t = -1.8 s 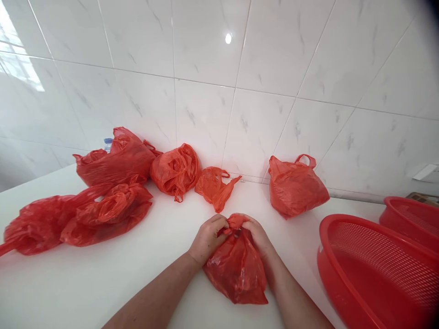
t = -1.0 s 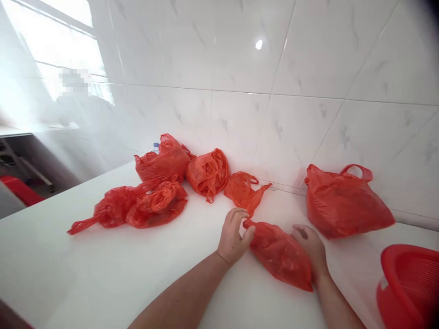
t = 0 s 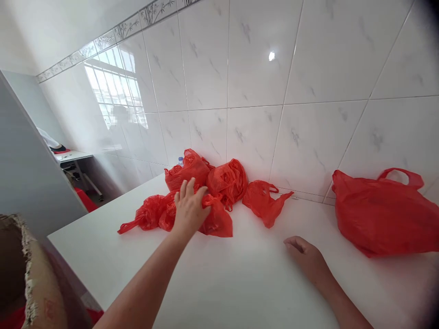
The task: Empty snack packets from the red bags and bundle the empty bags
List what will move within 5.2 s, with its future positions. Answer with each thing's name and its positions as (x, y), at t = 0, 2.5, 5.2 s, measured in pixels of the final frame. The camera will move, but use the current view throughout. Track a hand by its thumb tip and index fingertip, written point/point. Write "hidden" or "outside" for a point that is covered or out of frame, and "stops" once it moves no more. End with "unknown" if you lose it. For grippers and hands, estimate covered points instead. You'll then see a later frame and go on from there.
right hand: (288, 244)/(285, 246) (288, 246)/(285, 247) (263, 243)/(262, 224)

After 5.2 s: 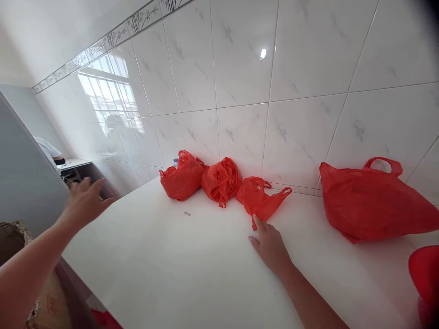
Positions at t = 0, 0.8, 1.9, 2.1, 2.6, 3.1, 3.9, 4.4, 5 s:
thin red plastic bag with loop handles: (259, 199) (255, 220) (294, 234) (291, 245) (282, 249) (276, 251) (268, 249) (278, 232) (290, 246)
right hand: (254, 236)/(253, 218) (294, 261)/(277, 249) (292, 241)/(293, 247) (284, 248)/(289, 252) (270, 255)/(272, 257) unknown

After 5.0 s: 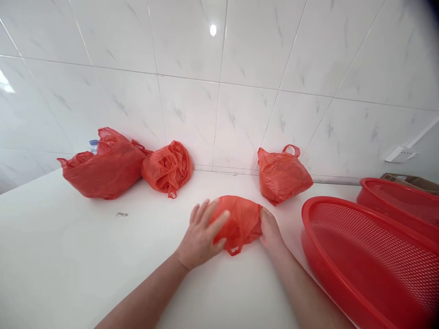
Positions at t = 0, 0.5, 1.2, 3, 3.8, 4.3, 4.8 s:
thin red plastic bag with loop handles: (237, 222) (232, 226) (224, 214) (230, 241) (225, 240) (225, 236) (227, 236)
left hand: (221, 233)/(223, 212) (215, 248)/(221, 218) (208, 212)/(208, 222) (216, 240)/(222, 224) (202, 257)/(216, 232) (207, 261)/(219, 232) (209, 254)/(216, 244)
right hand: (254, 207)/(253, 211) (247, 216)/(248, 219) (245, 215)/(263, 204) unknown

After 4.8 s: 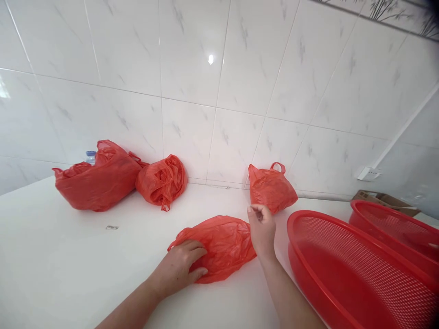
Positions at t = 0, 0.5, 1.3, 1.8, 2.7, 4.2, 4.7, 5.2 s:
thin red plastic bag with loop handles: (219, 248) (217, 245) (215, 262) (225, 261) (229, 260) (225, 265) (226, 266) (221, 260)
red plastic bag stuffed with bags: (272, 189) (271, 187) (213, 181) (212, 191) stops
red plastic colander basket: (398, 228) (398, 228) (398, 228) (398, 228) hidden hidden (365, 278) (365, 278)
left hand: (201, 266)/(208, 256) (188, 239)/(188, 218) (194, 263)/(205, 241) (193, 263)/(205, 245) (195, 252)/(199, 236) (187, 245)/(190, 237) (187, 244)/(191, 237) (183, 229)/(180, 233)
right hand: (250, 208)/(251, 207) (254, 190)/(273, 181) (200, 190)/(206, 191) (185, 204)/(181, 208) unknown

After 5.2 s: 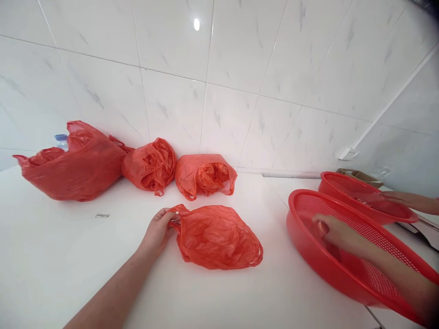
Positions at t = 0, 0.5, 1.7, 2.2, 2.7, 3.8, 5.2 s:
thin red plastic bag with loop handles: (218, 238) (213, 226) (217, 219) stops
left hand: (178, 213)/(175, 217) (176, 207)/(175, 211) (167, 204)/(168, 205) (172, 207)/(173, 205) (175, 208)/(177, 206) (176, 212)/(179, 209) (208, 220)/(215, 217)

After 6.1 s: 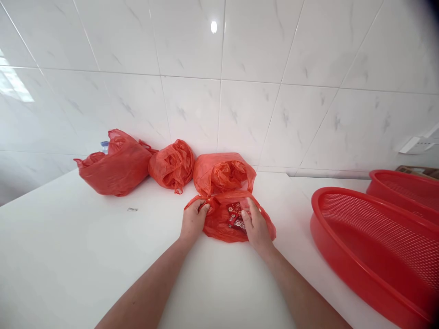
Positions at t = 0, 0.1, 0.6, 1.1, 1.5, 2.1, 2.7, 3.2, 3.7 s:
thin red plastic bag with loop handles: (226, 219) (226, 220) (227, 219) (231, 219) (228, 219) (231, 220) (233, 215) (233, 215) (234, 205)
left hand: (208, 205)/(210, 206) (206, 204)/(208, 210) (206, 205)/(211, 200) (229, 228)/(223, 225) (219, 215)/(215, 214) (205, 211)/(195, 195) (190, 202)/(190, 195) (189, 198)/(191, 199) (194, 160)/(192, 166)
right hand: (245, 211)/(247, 197) (243, 212)/(247, 197) (240, 216)/(243, 197) (236, 217)/(231, 215) (241, 213)/(239, 200) (261, 215)/(269, 224) (271, 207)/(265, 201) (289, 197)/(290, 200) (288, 159)/(293, 161)

